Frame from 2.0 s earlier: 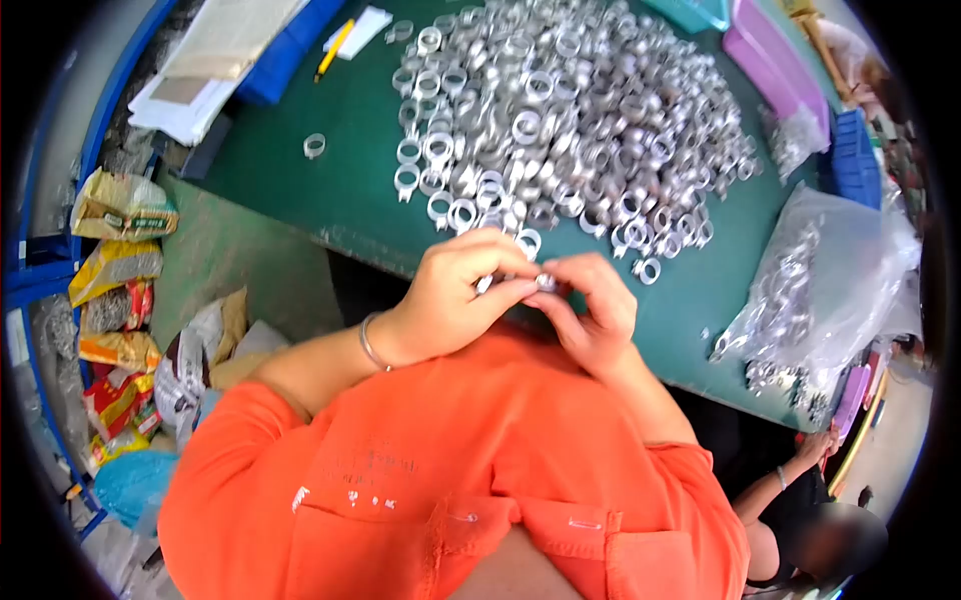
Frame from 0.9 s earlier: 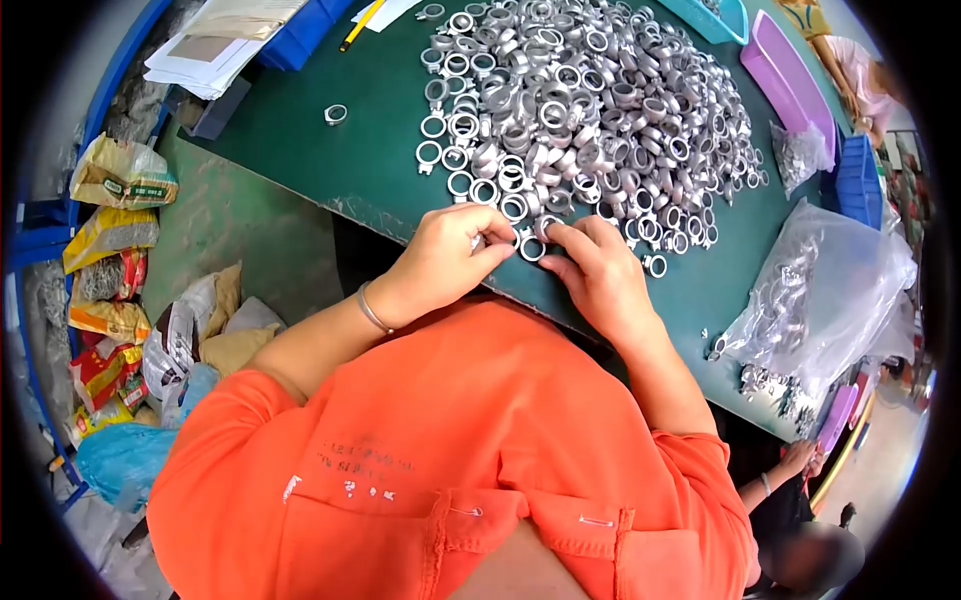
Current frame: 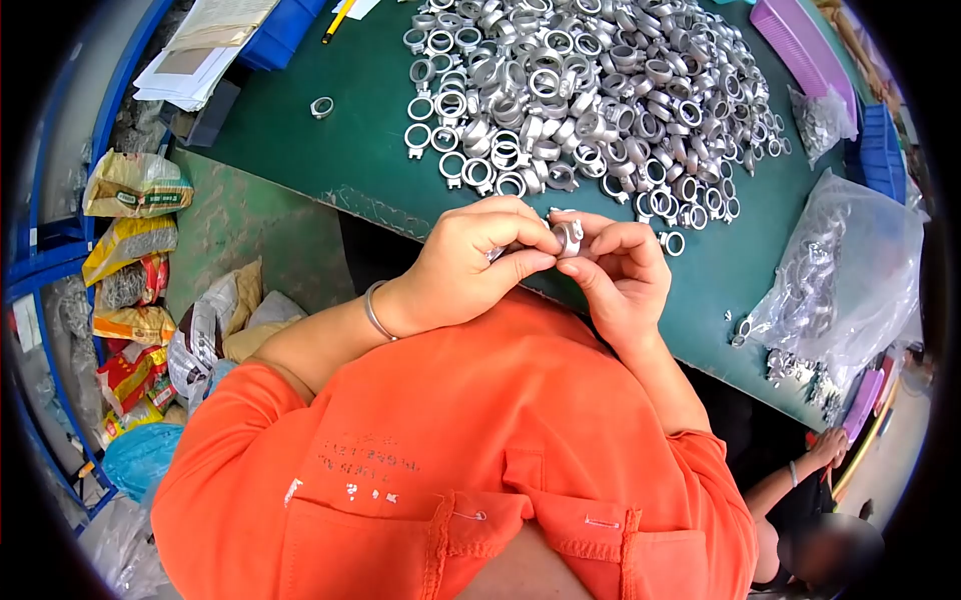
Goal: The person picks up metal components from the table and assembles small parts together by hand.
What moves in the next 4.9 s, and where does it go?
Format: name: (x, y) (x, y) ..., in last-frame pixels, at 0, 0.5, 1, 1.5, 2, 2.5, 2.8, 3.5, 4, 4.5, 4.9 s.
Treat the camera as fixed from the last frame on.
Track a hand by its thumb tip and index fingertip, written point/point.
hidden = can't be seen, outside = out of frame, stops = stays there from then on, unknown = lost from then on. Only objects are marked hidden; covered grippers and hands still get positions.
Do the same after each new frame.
silver metal ring clamp: (495, 252) (489, 241) (497, 263) (495, 255) (501, 236) (502, 253) (496, 234) (469, 233) (486, 264) (482, 246) (475, 254)
silver metal ring clamp: (568, 237) (565, 242) (556, 246) (535, 237) hidden hidden hidden hidden hidden hidden hidden
silver metal ring clamp: (559, 214) (559, 214) (559, 214) (559, 214) (561, 241) (568, 247) (568, 238) (507, 235) (511, 245) (509, 245) (497, 258)
silver metal ring clamp: hidden hidden hidden hidden hidden (539, 224) (544, 225) (554, 229) (558, 246) (558, 248) (536, 261)
left hand: (545, 260)/(552, 247) (541, 248)/(541, 233) (536, 225)/(558, 229) (523, 224)/(546, 205) (541, 247)/(542, 250) (545, 262)/(548, 252) (542, 237)/(547, 230) (510, 230)/(522, 219) (502, 217)/(520, 226) (535, 253)/(542, 229) (524, 272)/(533, 243)
right hand: (564, 264)/(590, 246) (552, 263)/(584, 249) (550, 265)/(583, 256) (577, 255)/(579, 247) (561, 263)/(568, 255) (588, 241)/(582, 229) (571, 254)/(594, 229) (556, 254)/(559, 242) (554, 266)/(561, 254) (566, 268)/(595, 271) (548, 286)/(559, 300)

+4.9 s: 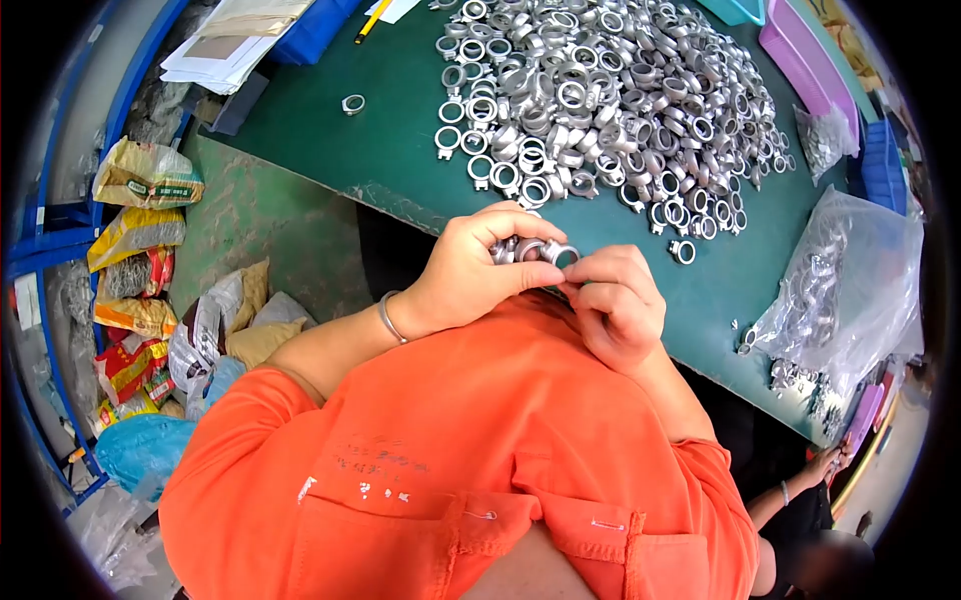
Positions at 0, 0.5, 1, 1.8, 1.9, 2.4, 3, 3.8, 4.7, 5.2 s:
silver metal ring clamp: (503, 250) (414, 274) hidden hidden hidden hidden hidden hidden hidden hidden
silver metal ring clamp: (530, 250) (430, 254) hidden hidden hidden hidden hidden hidden hidden hidden
silver metal ring clamp: (563, 258) (450, 265) hidden hidden hidden hidden hidden hidden hidden hidden
silver metal ring clamp: (510, 207) (510, 207) (562, 259) (576, 249) (576, 254) (553, 223) (562, 231) hidden hidden (471, 240)
silver metal ring clamp: hidden hidden hidden hidden hidden (579, 193) (596, 211) (586, 224) (591, 228) (532, 181)
left hand: (549, 270)/(559, 242) (430, 245)/(446, 241) (515, 193)/(522, 193) (539, 249)/(550, 246) (559, 238)/(568, 233) (552, 234)/(551, 212) (551, 236)/(557, 215) (577, 244)/(577, 228) (563, 238)/(568, 218) (498, 184)/(517, 167)
right hand: (571, 284)/(584, 296) (567, 253)/(567, 240) (571, 268)/(568, 260) (576, 260)/(587, 254) (584, 262)/(587, 260) (575, 217)/(583, 181) (595, 224)/(602, 207) (592, 246)/(603, 235) (584, 254)/(629, 212) (550, 233)/(529, 207)

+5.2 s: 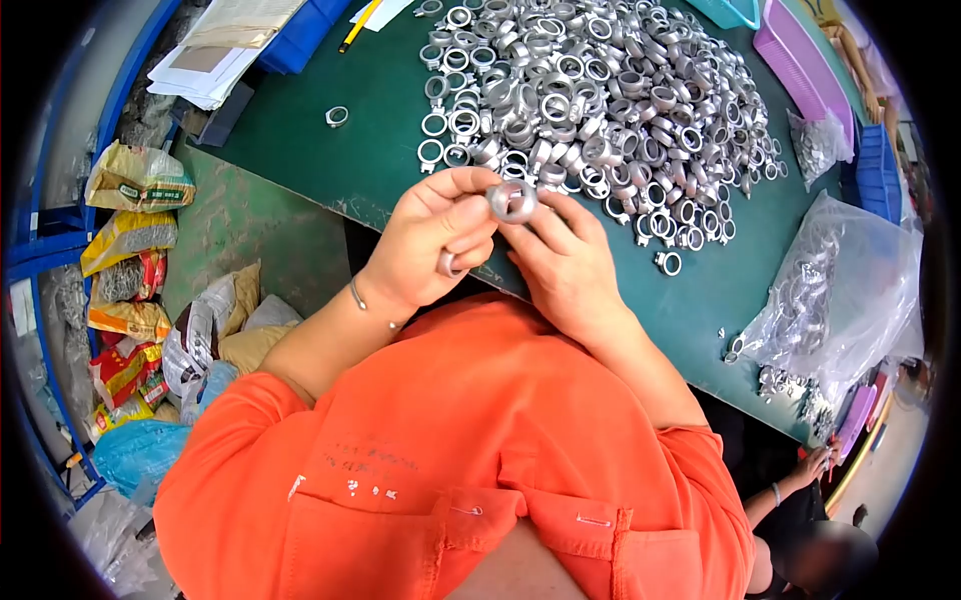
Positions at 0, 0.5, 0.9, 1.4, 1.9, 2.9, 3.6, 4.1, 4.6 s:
silver metal ring clamp: (512, 201) (473, 215) (515, 233) (524, 251) (520, 254) hidden hidden hidden hidden
silver metal ring clamp: hidden (591, 225) (594, 237) (577, 251) (574, 257) (524, 253) (514, 247) hidden hidden
silver metal ring clamp: hidden (579, 238) (579, 238) (579, 238) (579, 238) (568, 259) (566, 246) (550, 258) (480, 298)
left hand: (477, 205)/(496, 187) (476, 180)/(498, 171) (550, 238)/(559, 238) (566, 268)/(565, 256) (564, 275)/(560, 255) (556, 273)/(558, 251) (551, 265)/(551, 252) (536, 271)/(537, 267) (501, 273)/(505, 283)
right hand: (533, 247)/(511, 223) (593, 236)/(600, 212) (588, 255)/(595, 245) (570, 265)/(577, 253) (574, 266)/(580, 257) (571, 270)/(581, 256) (572, 262)/(583, 256) (560, 242)/(540, 207) (617, 267)/(606, 248)

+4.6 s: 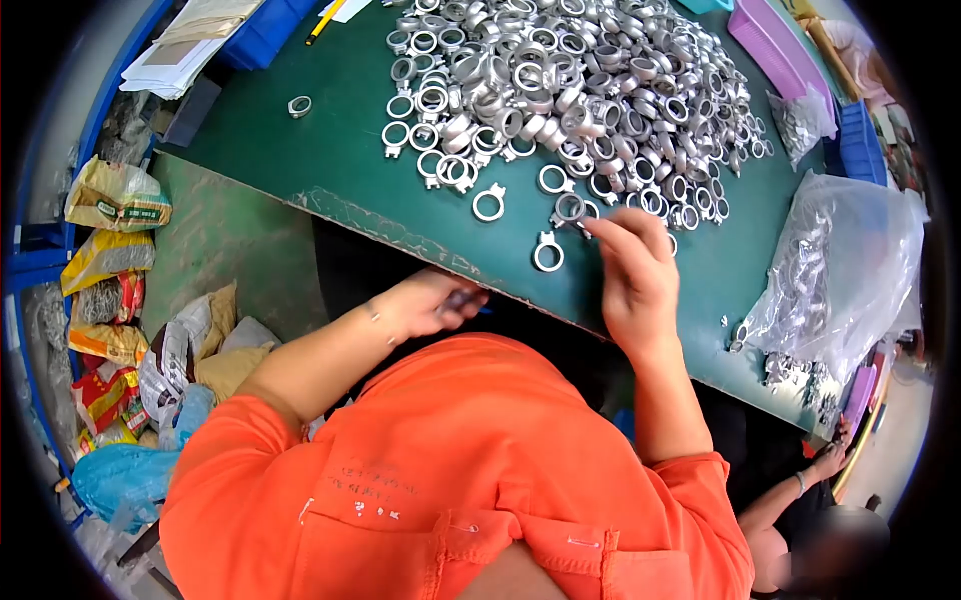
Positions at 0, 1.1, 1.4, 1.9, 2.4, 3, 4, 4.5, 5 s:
silver metal ring clamp: (569, 208) (546, 308) (504, 312) (492, 301) (492, 298) (479, 273) (478, 288) (479, 298) (483, 289)
silver metal ring clamp: hidden (593, 218) (589, 215) (565, 290) (559, 290) (502, 265) (492, 284) (493, 293) (497, 285)
silver metal ring clamp: (554, 180) (554, 180) (554, 180) (554, 180) (554, 180) (554, 180) (547, 267) (549, 275) (553, 277)
left hand: (480, 272)/(484, 284) (537, 266)/(558, 261) (531, 272)/(548, 283) (545, 303)/(554, 290) (541, 307)/(539, 287) (512, 267)/(523, 235) (536, 294)/(528, 278) (537, 300)/(531, 282) (537, 297)/(532, 272)
right hand: (609, 249)/(596, 224) (556, 345)/(558, 334) (583, 233)/(595, 219) (559, 305)/(566, 290) (555, 309)/(572, 306) (579, 229)/(575, 206) (549, 287)/(572, 275) (546, 288)/(560, 286) (547, 292)/(554, 262)

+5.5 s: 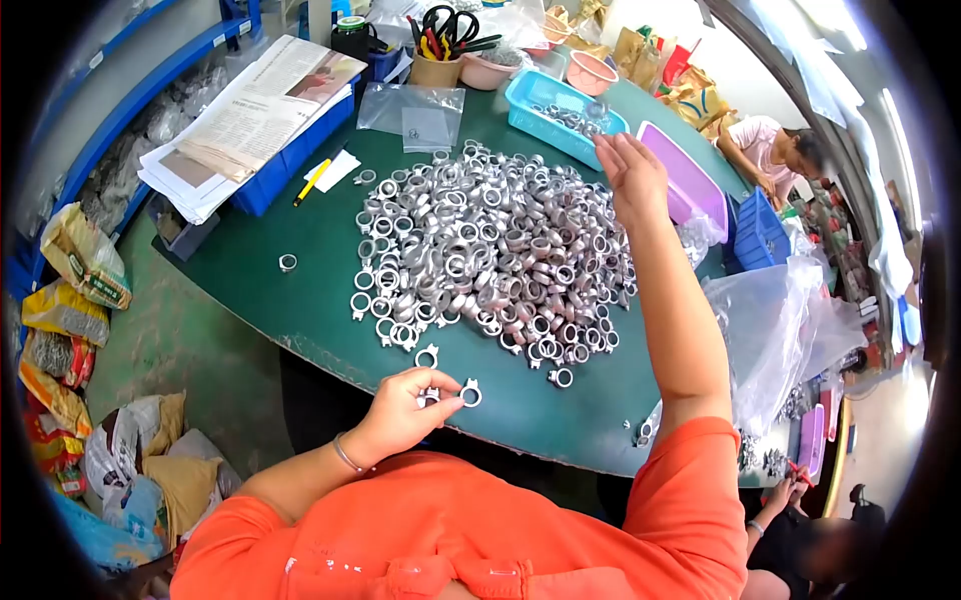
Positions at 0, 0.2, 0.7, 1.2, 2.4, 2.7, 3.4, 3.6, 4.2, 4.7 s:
silver metal ring clamp: (470, 394) (470, 394) (466, 392) (465, 400) (463, 406) (457, 405) (405, 414) hidden hidden hidden
silver metal ring clamp: (426, 358) (426, 358) (426, 358) (426, 358) (426, 358) (426, 358) (443, 372) (457, 390) (446, 394) (445, 379)
left hand: (459, 404)/(458, 391) (455, 400)/(455, 391) (449, 391)/(446, 389) (458, 413)/(460, 410) (443, 407)/(448, 405) (430, 398)/(436, 393) (416, 384)/(426, 388) (425, 356)/(439, 359) (423, 426)/(417, 411) (431, 388)/(431, 376)
right hand: (617, 136)/(614, 132) (556, 227)/(550, 218) (468, 408)/(473, 392) (474, 413)/(470, 407) (468, 416)/(472, 394) (460, 423)/(483, 391) (445, 390)/(448, 382) (459, 408)/(466, 391) (450, 409)/(465, 383) (453, 390)/(466, 373)

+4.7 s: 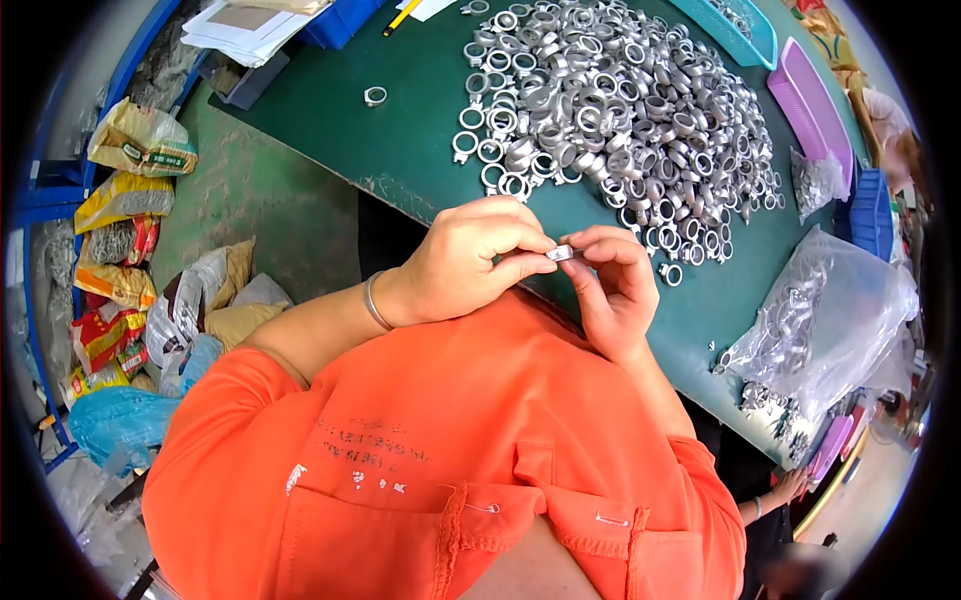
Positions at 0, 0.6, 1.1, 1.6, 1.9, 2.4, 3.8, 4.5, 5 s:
silver metal ring clamp: (560, 253) (512, 237) (473, 225) (477, 226) (482, 215) (498, 202) (517, 222) (523, 229) (515, 214)
silver metal ring clamp: hidden (509, 189) (530, 222) (541, 217) (542, 218) (509, 204) (530, 252) (539, 229) (526, 220)
silver metal ring clamp: hidden hidden hidden hidden hidden hidden (603, 202) (582, 231) (588, 223)
left hand: (544, 263)/(548, 250) (475, 206)/(481, 218) (521, 242)/(518, 230) (523, 235)/(522, 223) (519, 221)/(526, 214) (533, 210)/(538, 206) (555, 229)/(553, 237) (573, 240)/(574, 230) (558, 227)/(563, 212)
right hand: (565, 268)/(588, 253) (519, 208)/(519, 196) (542, 229)/(545, 216) (538, 242)/(571, 205) (538, 237)/(560, 222) (601, 184)/(594, 166) (621, 187)/(631, 180) (580, 228)/(564, 216) (596, 230)/(603, 199)

